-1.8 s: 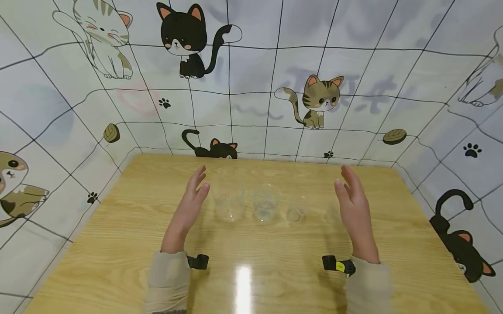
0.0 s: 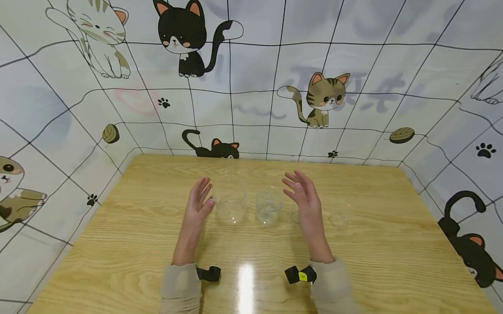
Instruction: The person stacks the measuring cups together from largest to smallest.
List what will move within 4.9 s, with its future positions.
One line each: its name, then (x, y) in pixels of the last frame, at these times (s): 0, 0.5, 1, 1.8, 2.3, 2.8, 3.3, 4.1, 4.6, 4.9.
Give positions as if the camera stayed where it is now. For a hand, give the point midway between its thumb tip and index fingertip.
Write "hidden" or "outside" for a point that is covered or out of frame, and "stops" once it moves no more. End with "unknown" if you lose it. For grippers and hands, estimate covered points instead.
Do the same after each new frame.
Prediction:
largest clear measuring cup: (231, 206) (231, 206) (231, 206) (230, 206) (227, 209) (227, 213) (229, 216) (237, 225) (243, 231) (247, 234)
left hand: (211, 189) (218, 194) (219, 196) (223, 200) (222, 203) (221, 204) (221, 206) (228, 212) (235, 218) (241, 223)
right hand: (299, 179) (265, 192) (248, 203) (246, 207) (242, 210) (242, 210) (241, 209) (246, 218) (253, 223) (257, 226)

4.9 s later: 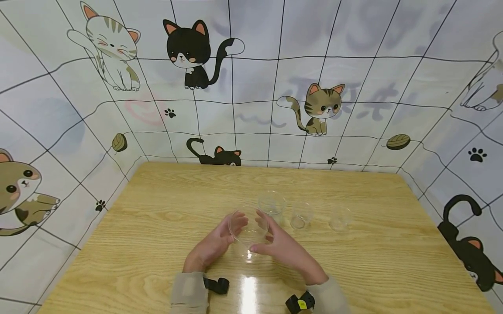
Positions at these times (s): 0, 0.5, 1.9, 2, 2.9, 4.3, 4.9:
largest clear measuring cup: (248, 236) (256, 240) (279, 244) stops
left hand: (242, 226) (249, 230) (270, 236) (272, 236) stops
right hand: (258, 228) (264, 231) (288, 236) stops

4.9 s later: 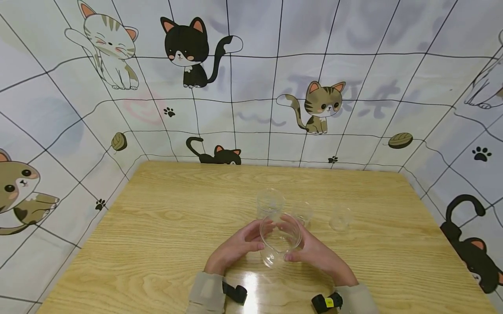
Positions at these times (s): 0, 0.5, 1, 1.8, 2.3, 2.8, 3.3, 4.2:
left hand: (270, 232) (270, 233) (269, 234) (262, 224) (255, 216) (257, 207) (264, 202) (275, 201)

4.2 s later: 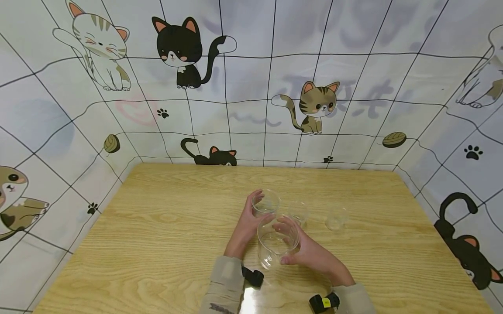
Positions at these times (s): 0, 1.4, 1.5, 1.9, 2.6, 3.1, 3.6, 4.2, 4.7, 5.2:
left hand: (271, 202) (266, 205) (266, 206) (264, 206) (259, 205) (259, 203) (262, 202) (266, 202) (263, 202) (260, 202)

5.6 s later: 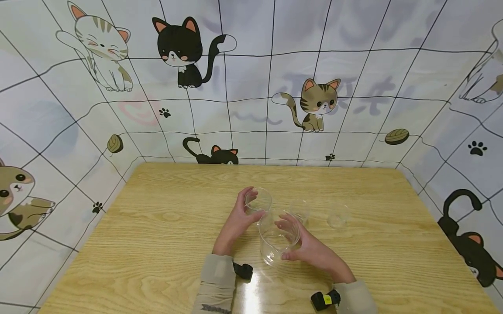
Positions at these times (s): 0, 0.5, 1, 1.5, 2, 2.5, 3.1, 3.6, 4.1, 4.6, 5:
second-largest clear measuring cup: (259, 208) (259, 207) (259, 207) (258, 208) (258, 208) (257, 208) (255, 208) (254, 206) (252, 202) (250, 196) (250, 194)
left hand: (262, 199) (261, 199) (260, 199) (261, 201) (261, 200) (260, 200) (259, 201) (257, 198) (255, 193) (253, 189) (252, 187)

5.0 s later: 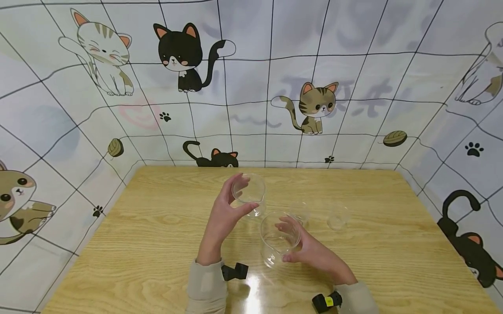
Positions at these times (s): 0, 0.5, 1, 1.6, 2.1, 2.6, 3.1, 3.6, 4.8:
second-largest clear measuring cup: (250, 195) (249, 195) (252, 196) (259, 200) (265, 204) (269, 207) (272, 212) (275, 217) (279, 226)
left hand: (252, 189) (251, 188) (254, 190) (262, 194) (268, 198) (273, 201) (276, 206) (279, 209) (283, 220)

